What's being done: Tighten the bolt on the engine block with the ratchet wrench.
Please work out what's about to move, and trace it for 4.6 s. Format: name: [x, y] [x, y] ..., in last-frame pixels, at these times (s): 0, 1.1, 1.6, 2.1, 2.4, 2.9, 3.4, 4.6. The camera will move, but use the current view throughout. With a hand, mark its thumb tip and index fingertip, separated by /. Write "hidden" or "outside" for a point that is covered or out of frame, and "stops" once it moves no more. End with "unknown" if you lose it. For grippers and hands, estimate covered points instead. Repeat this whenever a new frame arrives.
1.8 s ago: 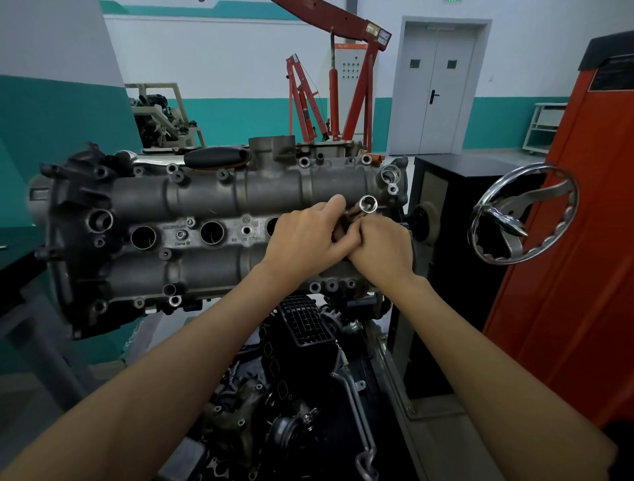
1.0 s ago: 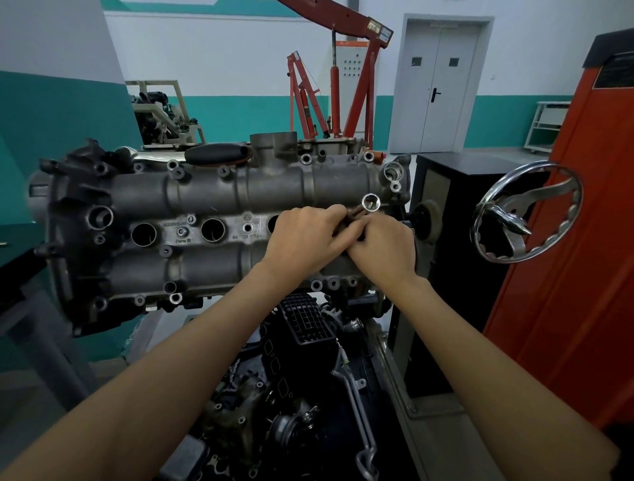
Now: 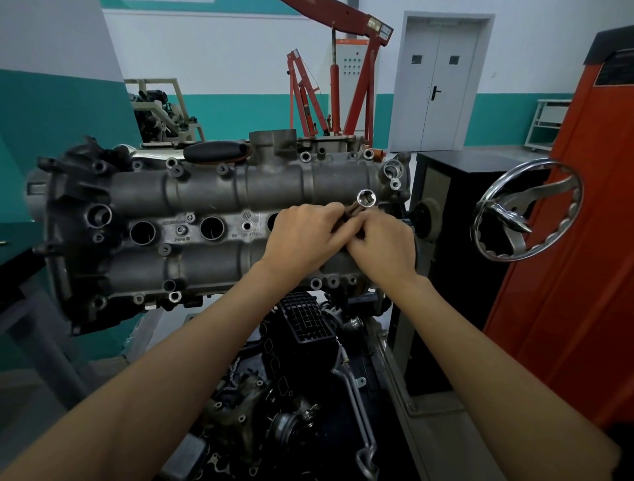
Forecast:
left hand: [362, 212]/[330, 231] [362, 213]/[329, 231] [359, 213]/[340, 212] [359, 211]/[329, 230] [363, 211]/[340, 210] [362, 211]/[328, 229] [356, 213]/[338, 212] [361, 210]/[330, 228]

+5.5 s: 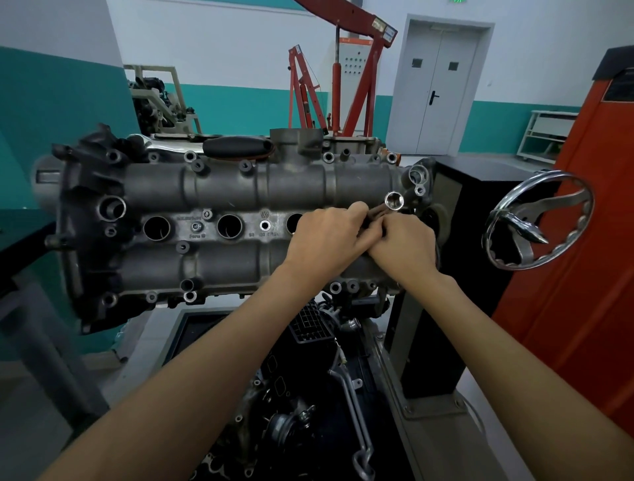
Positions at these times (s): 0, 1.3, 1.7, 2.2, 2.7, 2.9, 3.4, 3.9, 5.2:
left hand: [381, 217]/[355, 224] [391, 213]/[367, 205] [389, 208]/[360, 204] [385, 217]/[367, 214] [395, 217]/[353, 225] [388, 220]/[360, 217] [390, 217]/[354, 224] [384, 214]/[365, 211] [387, 212]/[363, 213]
right hand: [364, 228]/[377, 247] [359, 227]/[374, 238] [359, 228]/[377, 239] [362, 231]/[375, 229] [367, 228]/[369, 233] [365, 231]/[372, 237] [364, 229]/[368, 234] [359, 230]/[372, 227] [358, 230]/[370, 227]

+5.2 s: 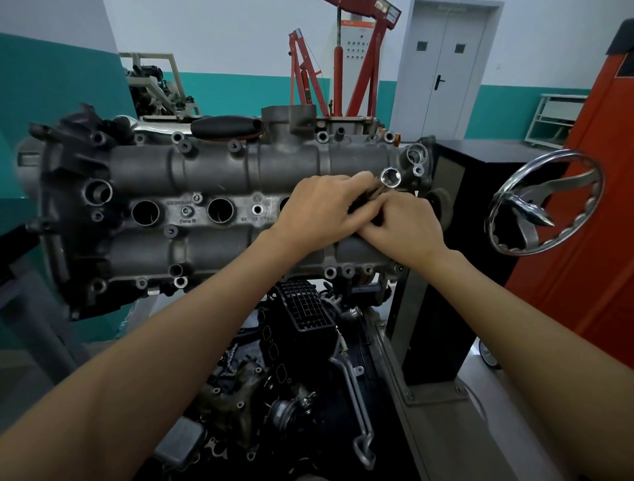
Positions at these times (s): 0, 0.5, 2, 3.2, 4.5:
right hand: [353, 212]/[366, 210] [358, 212]/[373, 209] [355, 212]/[375, 221] [359, 214]/[369, 217] [357, 210]/[364, 211]

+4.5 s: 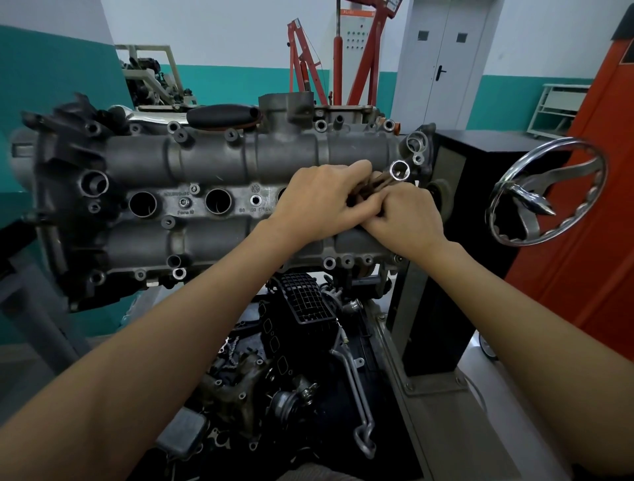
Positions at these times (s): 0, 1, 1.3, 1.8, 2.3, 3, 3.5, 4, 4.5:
left hand: [386, 187]/[356, 186] [388, 186]/[357, 190] [381, 190]/[350, 196] [384, 184]/[350, 193] [379, 184]/[349, 197] [375, 188]/[339, 205] [375, 187]/[352, 192] [382, 183]/[350, 190] [379, 187]/[343, 207]
right hand: [356, 200]/[364, 201] [356, 202]/[361, 201] [357, 201]/[365, 206] [356, 200]/[365, 209] [355, 203]/[367, 208] [359, 199]/[379, 214] [359, 204]/[374, 204] [355, 201]/[367, 200] [358, 204]/[364, 212]

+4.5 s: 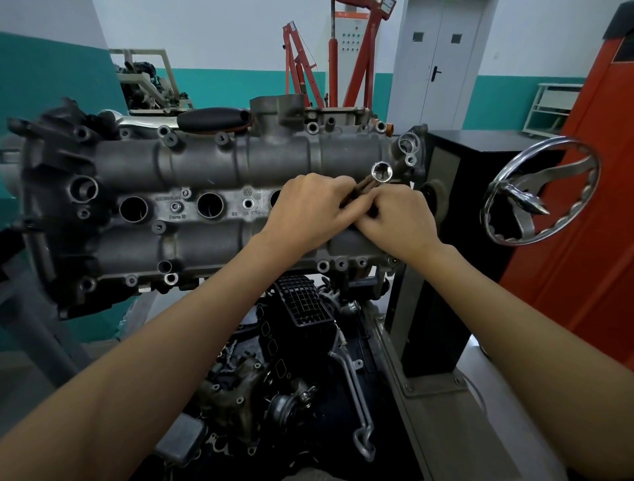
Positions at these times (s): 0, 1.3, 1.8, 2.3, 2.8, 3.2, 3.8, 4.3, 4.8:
left hand: [372, 189]/[336, 210] [373, 189]/[337, 205] [368, 188]/[334, 207] [369, 192]/[351, 184] [377, 188]/[343, 194] [370, 186]/[338, 199] [367, 186]/[341, 191] [373, 188]/[347, 185] [377, 190]/[339, 203]
right hand: [351, 206]/[357, 214] [354, 204]/[360, 215] [349, 208]/[370, 220] [352, 203]/[359, 199] [350, 205]/[363, 214] [347, 206]/[363, 215] [350, 203]/[362, 197] [352, 203]/[364, 201] [352, 202]/[365, 214]

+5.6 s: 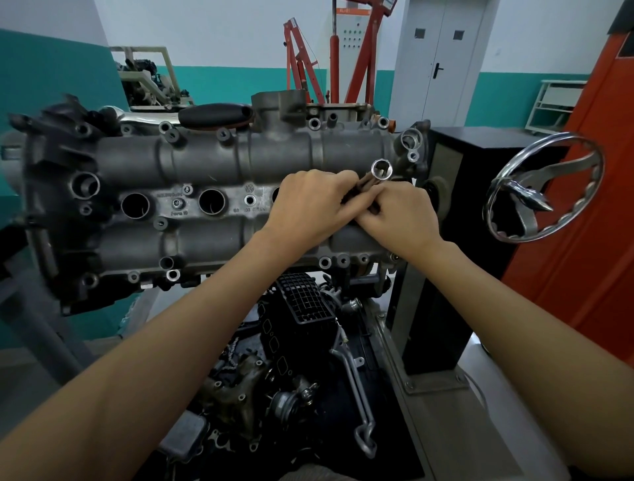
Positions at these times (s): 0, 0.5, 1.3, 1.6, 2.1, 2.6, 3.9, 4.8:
left hand: [376, 183]/[337, 201] [374, 182]/[346, 191] [373, 183]/[346, 186] [379, 185]/[341, 200] [373, 183]/[348, 185] [380, 185]/[344, 193] [371, 182]/[347, 185] [376, 183]/[342, 197]
right hand: [352, 200]/[358, 212] [351, 202]/[365, 200] [354, 202]/[367, 204] [353, 202]/[363, 212] [354, 202]/[369, 206] [353, 200]/[364, 207] [352, 201]/[364, 199] [352, 200]/[359, 210]

